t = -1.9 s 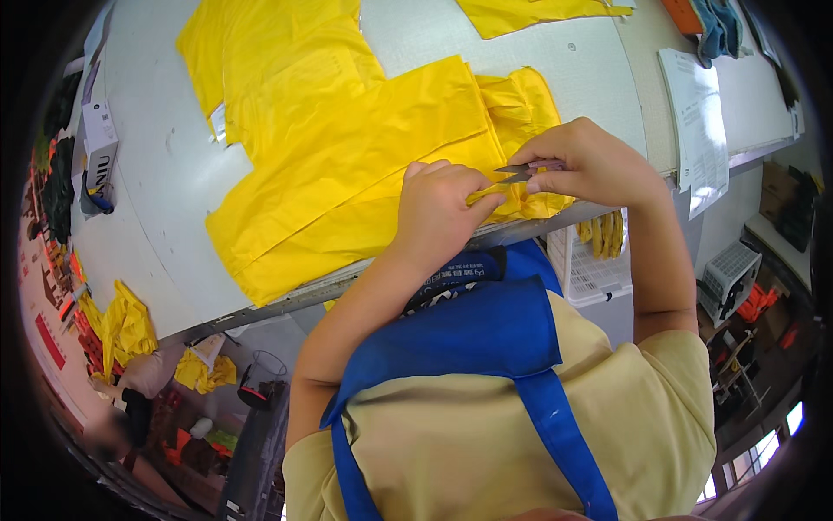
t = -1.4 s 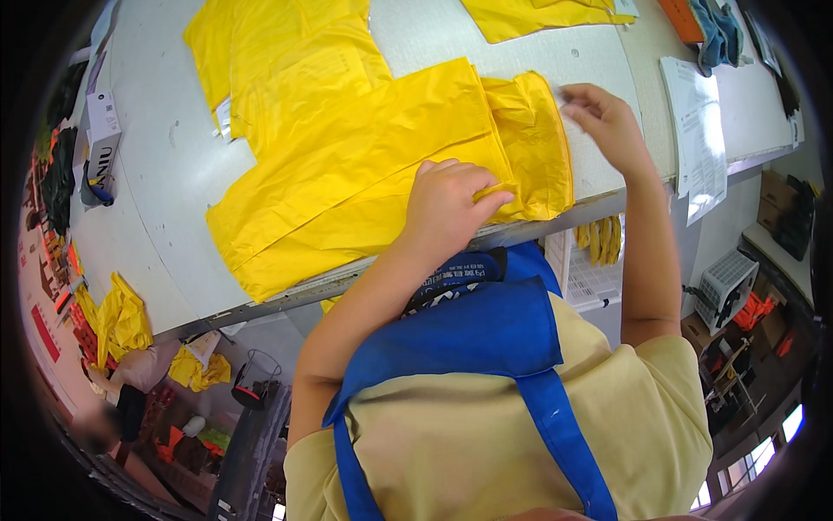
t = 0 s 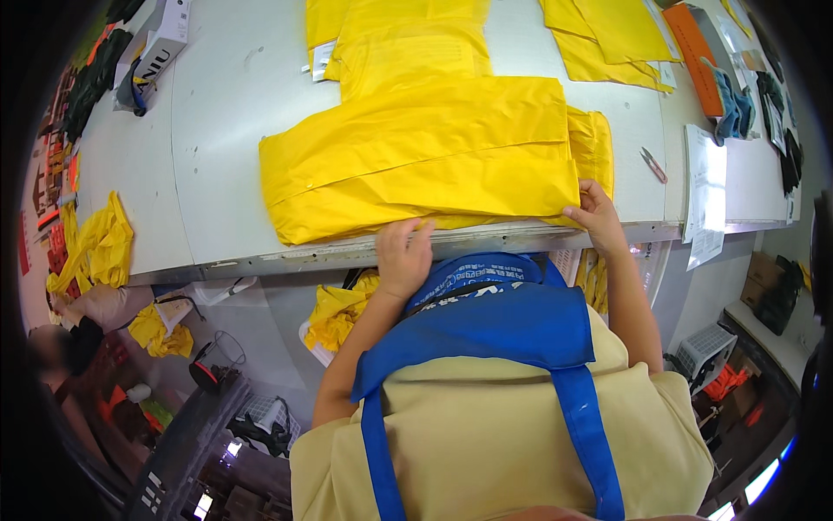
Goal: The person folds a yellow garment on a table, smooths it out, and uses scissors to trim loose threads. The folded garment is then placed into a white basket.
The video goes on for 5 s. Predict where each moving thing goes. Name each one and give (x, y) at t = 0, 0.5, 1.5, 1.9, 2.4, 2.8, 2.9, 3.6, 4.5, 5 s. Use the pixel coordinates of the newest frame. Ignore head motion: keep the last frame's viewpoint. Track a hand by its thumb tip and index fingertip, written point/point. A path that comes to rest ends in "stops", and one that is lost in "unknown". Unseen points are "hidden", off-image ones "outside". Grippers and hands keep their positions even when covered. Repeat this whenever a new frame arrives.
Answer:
yellow garment: (427, 159) (430, 162) (472, 173) (481, 152) (471, 177) (461, 172) (457, 170) (460, 166) (448, 164) (448, 163)
left hand: (423, 242)/(423, 218) (416, 253)/(426, 236) (454, 248)/(455, 222) (433, 208)/(426, 180) (356, 181)/(352, 164) (379, 244)/(377, 223) (368, 271)/(374, 252) (353, 159)/(343, 125) (355, 161)/(341, 126) (302, 190)/(302, 171)
right hand: (565, 205)/(570, 186) (576, 150)/(574, 158) (661, 137)/(640, 123) (676, 93)/(647, 72) (634, 177)/(630, 184) (617, 168)/(618, 178) (618, 167)/(618, 178) (620, 160)/(622, 176) (564, 145)/(595, 127) (453, 155)/(466, 124)

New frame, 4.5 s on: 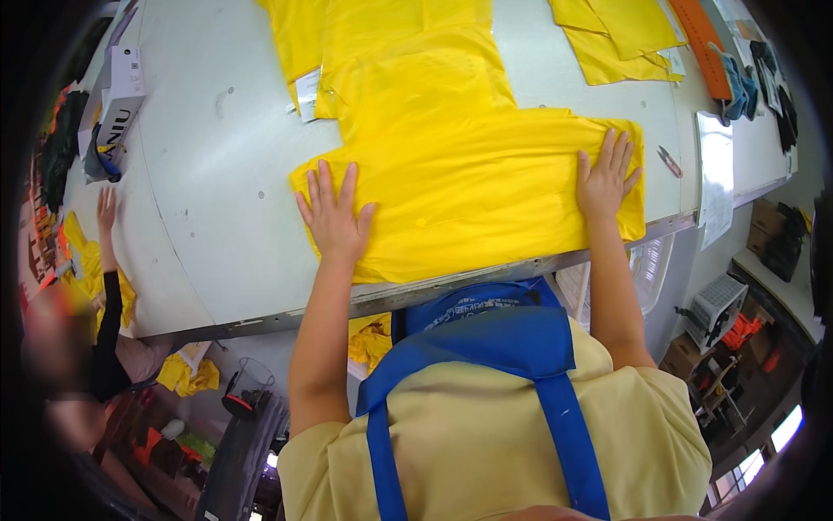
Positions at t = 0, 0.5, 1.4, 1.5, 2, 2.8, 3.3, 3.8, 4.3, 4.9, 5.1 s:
yellow garment: (471, 193) (476, 197) (568, 170) (564, 167) (575, 175) (548, 150) (549, 141) (558, 161) (537, 182) (591, 160) (589, 164)
left hand: (369, 202)/(345, 167) (320, 249)/(312, 222) (514, 218)/(472, 177) (517, 218)/(474, 180) (540, 218)/(492, 177) (534, 211)/(499, 171) (529, 180)/(512, 156) (561, 199)/(550, 177) (558, 211)/(555, 201) (552, 224)/(528, 177) (569, 265)/(544, 204)
right hand: (584, 151)/(614, 129) (482, 191)/(488, 150) (502, 177)/(496, 147) (505, 178)/(501, 148) (608, 256)/(593, 243) (600, 187)/(597, 178) (600, 119)/(579, 103) (601, 158)/(579, 123) (570, 251)/(582, 189) (605, 204)/(583, 151) (607, 207)/(569, 156)

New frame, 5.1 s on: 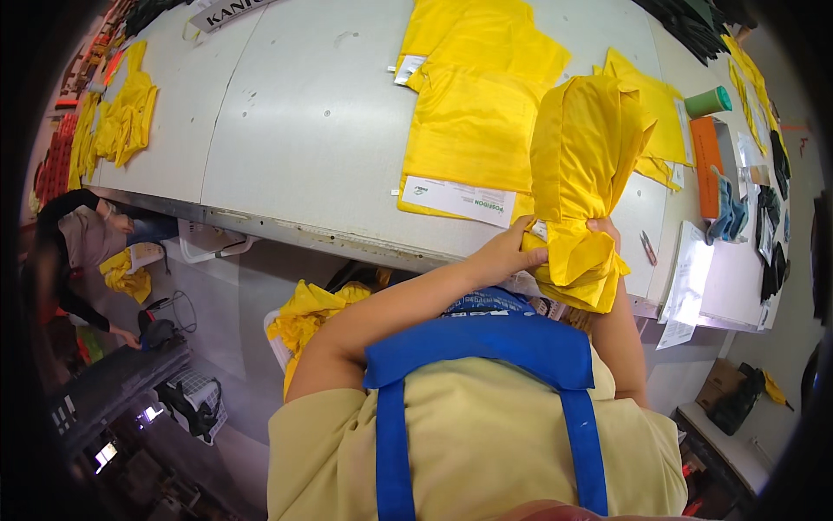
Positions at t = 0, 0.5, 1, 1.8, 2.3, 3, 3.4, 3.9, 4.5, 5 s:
yellow garment: (583, 189) (595, 186) (590, 191) (600, 200) (674, 283) (620, 234) (558, 192) (560, 198) (559, 197) (526, 206)
yellow fabric bag with white label: (471, 143) (471, 143) (471, 143) (471, 143) (471, 143) (471, 143) (484, 149) (484, 146) (434, 171) (421, 172)
left hand: (548, 254)/(539, 219) (510, 232)/(513, 227) (539, 223)/(539, 213) (526, 203)/(527, 203) (706, 349)/(731, 349) (428, 156)/(404, 119) (445, 179)/(421, 161) (455, 177)/(435, 139) (448, 256)/(461, 240) (453, 260)/(460, 239)
right hand: (589, 222)/(570, 188) (623, 218)/(577, 191) (601, 228)/(554, 197) (611, 239)/(565, 207) (662, 299)/(637, 263) (629, 272)/(601, 245) (557, 217)/(570, 189) (562, 222)/(571, 193) (564, 220)/(569, 192) (534, 239)/(511, 213)

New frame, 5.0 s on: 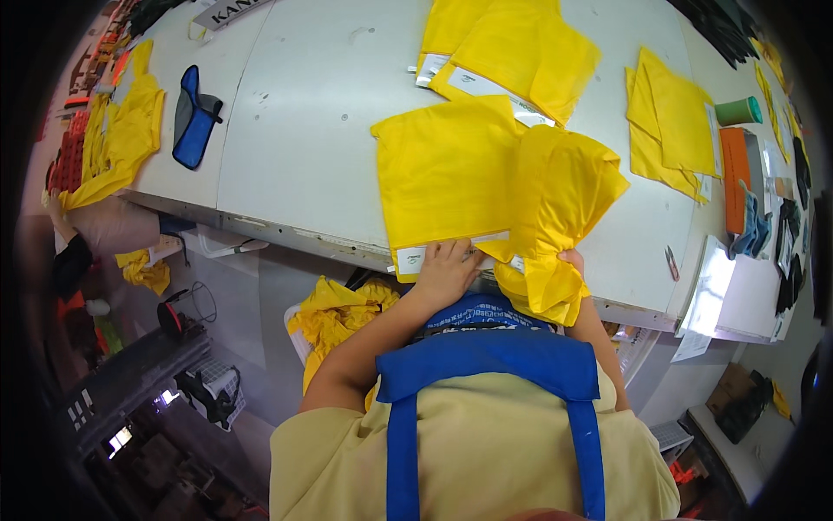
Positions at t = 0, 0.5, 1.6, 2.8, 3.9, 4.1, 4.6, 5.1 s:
yellow garment: (553, 219) (560, 222) (557, 236) (563, 239) (567, 243) (542, 239) (528, 260) (520, 272)
yellow fabric bag with white label: (446, 182) (456, 177) (486, 143) (563, 127) (592, 140) (560, 159) (524, 166) (528, 179)
left hand: (477, 272)/(485, 252) (470, 246)/(481, 227) (511, 241)/(513, 233) (483, 245)/(478, 207) (519, 241)/(531, 200) (499, 252)/(517, 226) (518, 254)/(521, 221) (504, 253)/(497, 212)
right hand: (560, 256)/(538, 224) (569, 256)/(554, 221) (564, 262)/(583, 220) (574, 246)/(593, 212) (590, 201)/(596, 178) (569, 190)/(578, 174) (539, 207)/(539, 178) (520, 215)/(529, 182)

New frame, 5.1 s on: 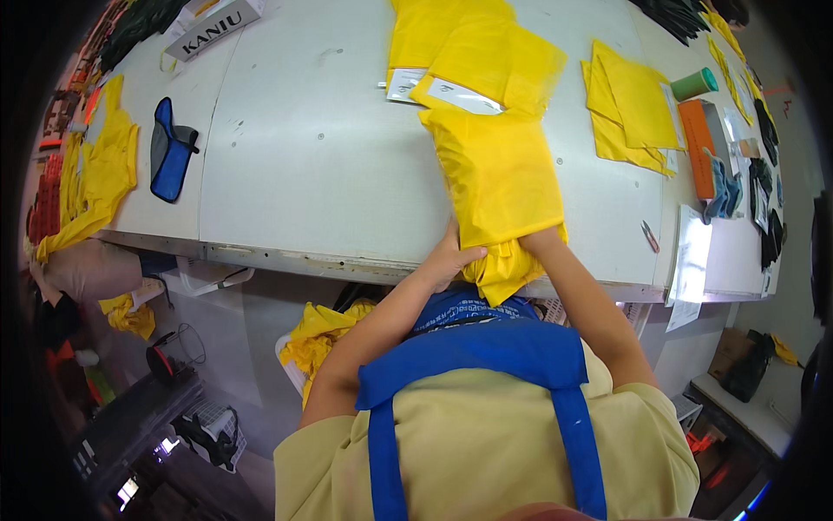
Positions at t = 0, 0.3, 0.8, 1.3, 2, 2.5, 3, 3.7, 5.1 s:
yellow garment: (505, 264) (492, 267) (481, 265) (448, 256) (488, 221) (508, 238) (515, 246) (510, 247) (484, 224)
small thread snips: (649, 237) (649, 237) (649, 237) (649, 237) (649, 237) hidden hidden hidden (528, 196)
yellow fabric bag with white label: (501, 176) (478, 175) (471, 175) (507, 198) (539, 255) (554, 261) (561, 268) (562, 271) (540, 249)
left hand: (488, 247)/(475, 212) (477, 258)/(471, 220) (458, 266)/(450, 221) (427, 230)/(456, 193) (487, 225)/(473, 206) (494, 216)/(485, 207) (502, 227)/(508, 222) (495, 234)/(492, 233) (468, 194)/(474, 182)

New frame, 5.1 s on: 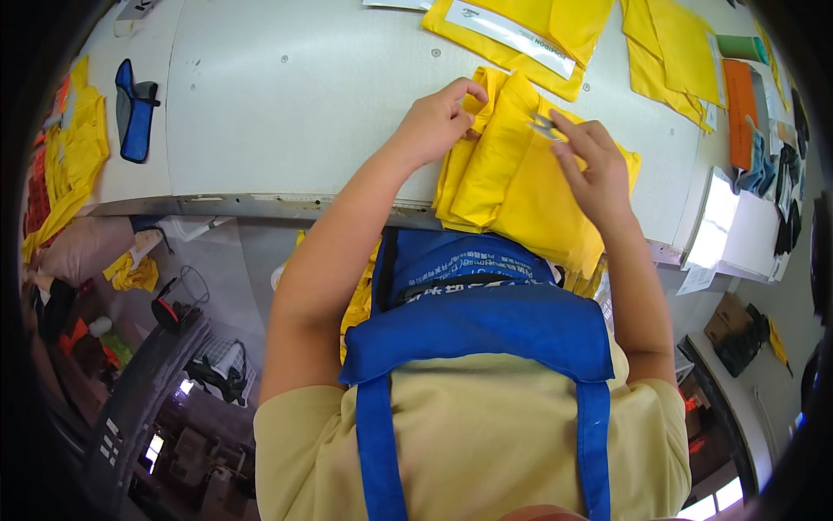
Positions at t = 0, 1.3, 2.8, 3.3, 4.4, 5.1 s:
yellow garment: (488, 156) (480, 164) (483, 167) (482, 184) (493, 152) (484, 184)
small thread snips: (547, 128) (477, 121) (472, 126) (455, 136) (499, 23) (454, 140)
left hand: (468, 118)/(477, 103) (475, 124)/(482, 126) (459, 164)/(450, 142) stops
right hand: (561, 145)/(559, 118) (508, 145)/(501, 129) (510, 141)/(498, 122) (486, 137)/(472, 131) (519, 36)/(517, 23) (481, 133)/(466, 133)

